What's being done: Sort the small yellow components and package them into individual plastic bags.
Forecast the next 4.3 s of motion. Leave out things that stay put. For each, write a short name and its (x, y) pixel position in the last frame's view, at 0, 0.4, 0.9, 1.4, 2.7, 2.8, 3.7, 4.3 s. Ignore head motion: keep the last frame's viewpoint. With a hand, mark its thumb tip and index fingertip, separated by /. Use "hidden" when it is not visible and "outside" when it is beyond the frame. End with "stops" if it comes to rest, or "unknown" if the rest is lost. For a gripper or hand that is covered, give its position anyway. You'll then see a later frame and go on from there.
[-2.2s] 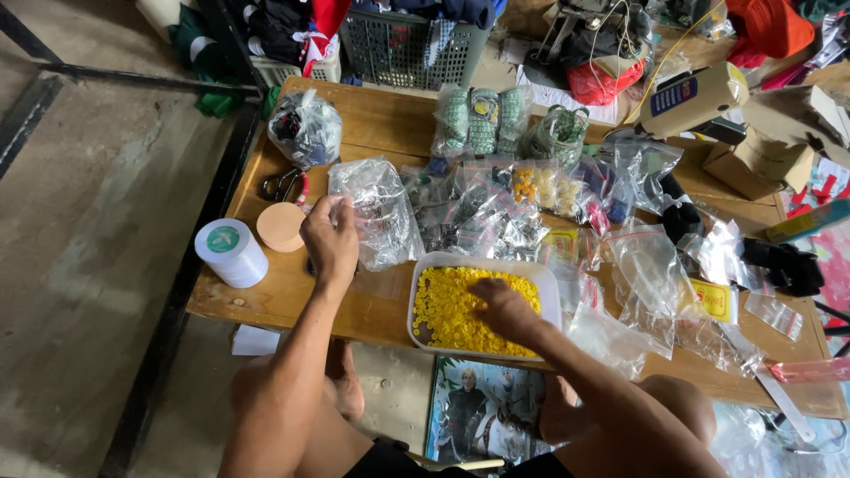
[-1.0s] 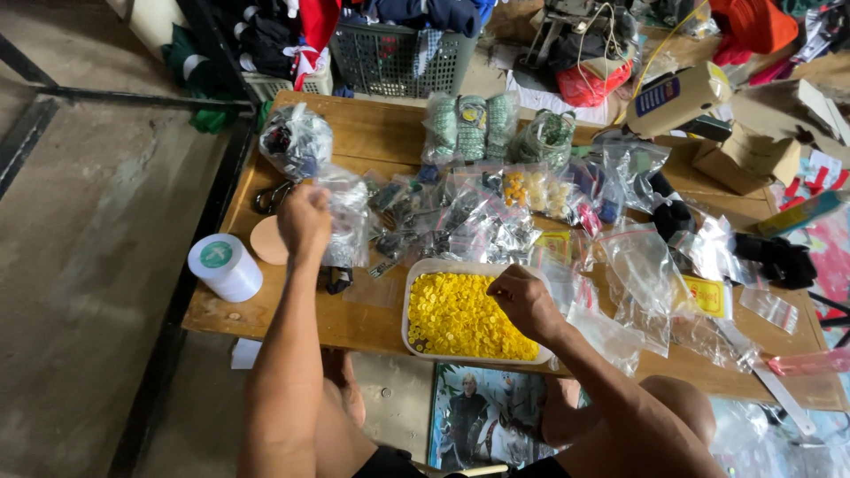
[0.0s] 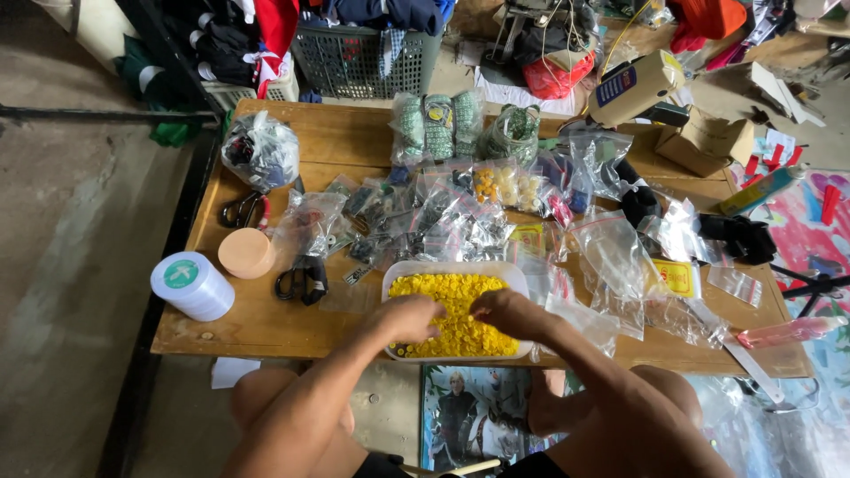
small clear zip bag: hidden hidden (544, 278) (553, 263) (455, 300) (456, 302) (462, 307) (455, 302)
left hand: (440, 330)/(440, 325) (446, 332)/(452, 317) (439, 293)/(443, 282) (438, 316)/(442, 303) (464, 286)/(466, 287) (463, 288)/(463, 290) (479, 302)/(466, 298) (445, 297)/(444, 295)
right hand: (481, 315)/(470, 310) (540, 288)/(542, 277) (546, 273)/(544, 271) (555, 257)/(552, 253) (471, 285)/(472, 275) (468, 286)/(469, 276) (467, 293)/(464, 289) (471, 306)/(466, 311)

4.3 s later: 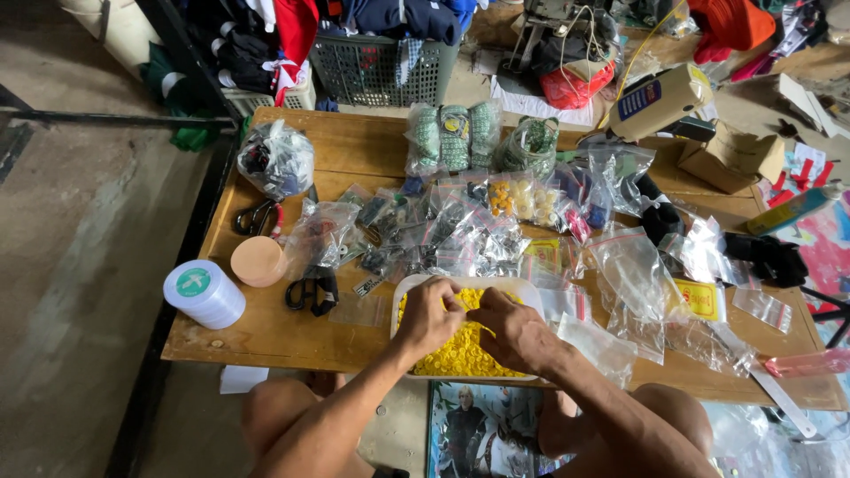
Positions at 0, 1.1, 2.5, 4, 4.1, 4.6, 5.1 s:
small clear zip bag: (466, 316) (465, 317) (445, 298) (460, 316) (460, 317) (461, 315) (458, 306)
left hand: (456, 310)/(455, 309) (479, 332)/(476, 310) (457, 302)/(452, 281) (471, 328)/(474, 304) (471, 328)/(473, 303) (470, 326)/(471, 301) (465, 320)/(465, 296)
right hand: (482, 321)/(476, 326) (471, 323)/(466, 326) (482, 337)/(478, 322) (474, 311)/(471, 308) (471, 309)/(468, 306) (477, 303)/(463, 302) (490, 300)/(481, 296)

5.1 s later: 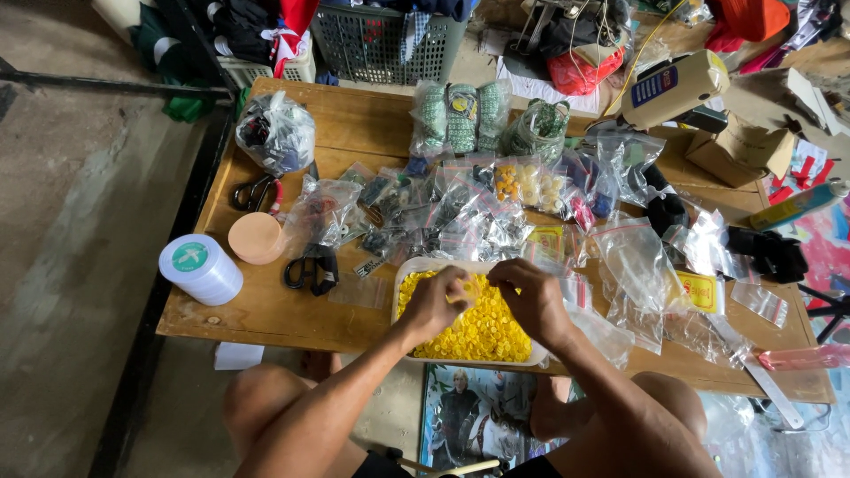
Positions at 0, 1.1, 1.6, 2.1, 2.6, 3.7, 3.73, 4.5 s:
left hand: (469, 307)/(469, 284) (469, 309)/(470, 283) (475, 315)/(478, 290) (477, 312)/(478, 287) (471, 292)/(463, 274) (478, 315)/(477, 288) (478, 315)/(477, 288) (475, 291)/(477, 290)
right hand: (496, 288)/(487, 284) (492, 294)/(486, 291) (485, 298)/(478, 297) (486, 296)/(481, 288) (477, 327)/(471, 319) (486, 294)/(481, 290) (486, 294)/(481, 291) (489, 293)/(488, 278)

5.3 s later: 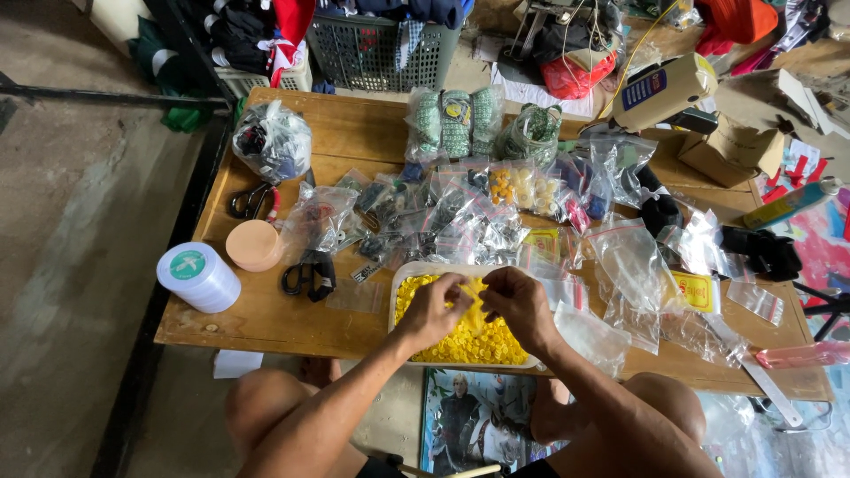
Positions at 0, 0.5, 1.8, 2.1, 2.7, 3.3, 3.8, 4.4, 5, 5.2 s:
small clear zip bag: (471, 297) (475, 304) (471, 302) (443, 284) (448, 289) (450, 290) (463, 303) (462, 306) (453, 287) (451, 286)
left hand: (475, 302)/(470, 289) (490, 324)/(477, 278) (485, 314)/(476, 286) (456, 295)/(448, 264) (461, 303)/(455, 273) (461, 304)/(456, 276) (472, 316)/(467, 282) (472, 318)/(469, 285) (462, 299)/(459, 272) (459, 300)/(457, 273)
right hand: (482, 294)/(483, 283) (478, 300)/(480, 305) (479, 289)/(486, 297) (469, 326)/(469, 313) (471, 330)/(465, 332) (478, 314)/(474, 311) (475, 302)/(468, 287) (477, 293)/(475, 289) (459, 346)/(458, 328) (465, 324)/(456, 323)

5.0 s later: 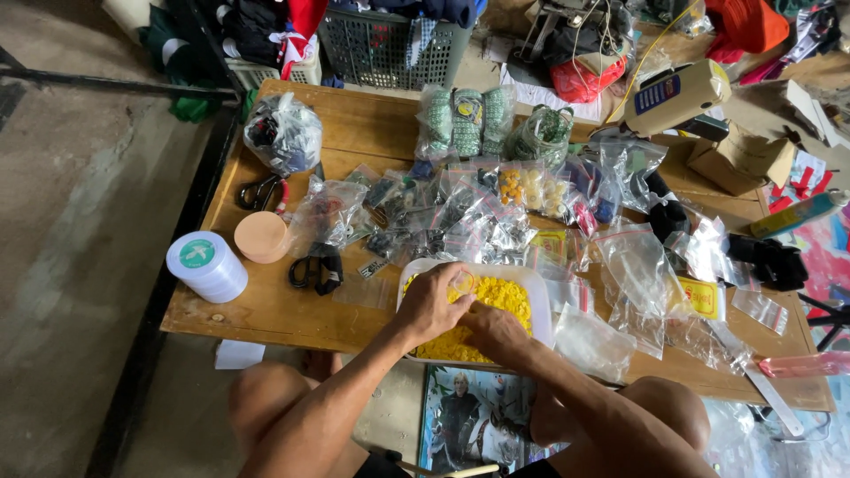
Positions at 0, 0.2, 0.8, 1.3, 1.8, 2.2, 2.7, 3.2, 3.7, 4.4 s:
small clear zip bag: (461, 287) (459, 286) (463, 290) (472, 304) (472, 305) (454, 281) (455, 282) (468, 294) (470, 299) (462, 286)
left hand: (470, 299)/(467, 272) (467, 299)/(465, 273) (472, 302)/(469, 279) (483, 316)/(484, 285) (483, 318)/(489, 290) (464, 293)/(462, 268) (464, 293)/(465, 269) (476, 309)/(476, 277) (476, 315)/(481, 284) (470, 298)/(470, 269)
right hand: (464, 346)/(464, 328) (470, 324)/(462, 323) (490, 305)/(485, 300) (490, 298)/(482, 292) (485, 299)/(482, 295) (484, 310)/(481, 303) (470, 318)/(468, 316) (483, 292)/(479, 294) (484, 298)/(478, 289) (488, 290)/(486, 284)

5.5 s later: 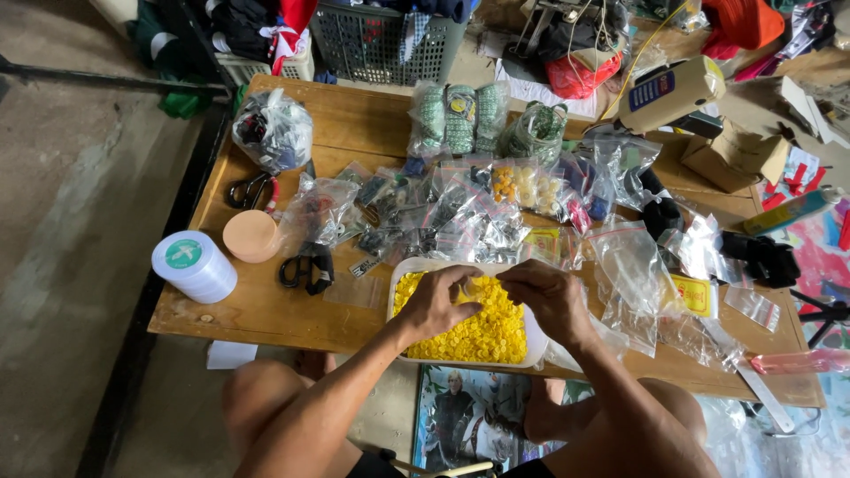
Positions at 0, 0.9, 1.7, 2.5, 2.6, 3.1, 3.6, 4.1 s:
small clear zip bag: (470, 291) (472, 296) (440, 275) (469, 298) (469, 298) (467, 299) (469, 288) (467, 298)
left hand: (478, 305)/(479, 276) (482, 311)/(484, 280) (453, 288)/(449, 261) (486, 314)/(488, 287) (485, 319)/(487, 288) (485, 320)/(487, 290) (479, 306)/(475, 274) (469, 291)/(478, 291)
right hand: (504, 287)/(500, 281) (486, 300)/(474, 292) (452, 333)/(453, 330) (484, 301)/(480, 292) (482, 299)/(476, 292) (480, 298)/(476, 292) (471, 300)/(479, 294) (481, 295)/(481, 291)

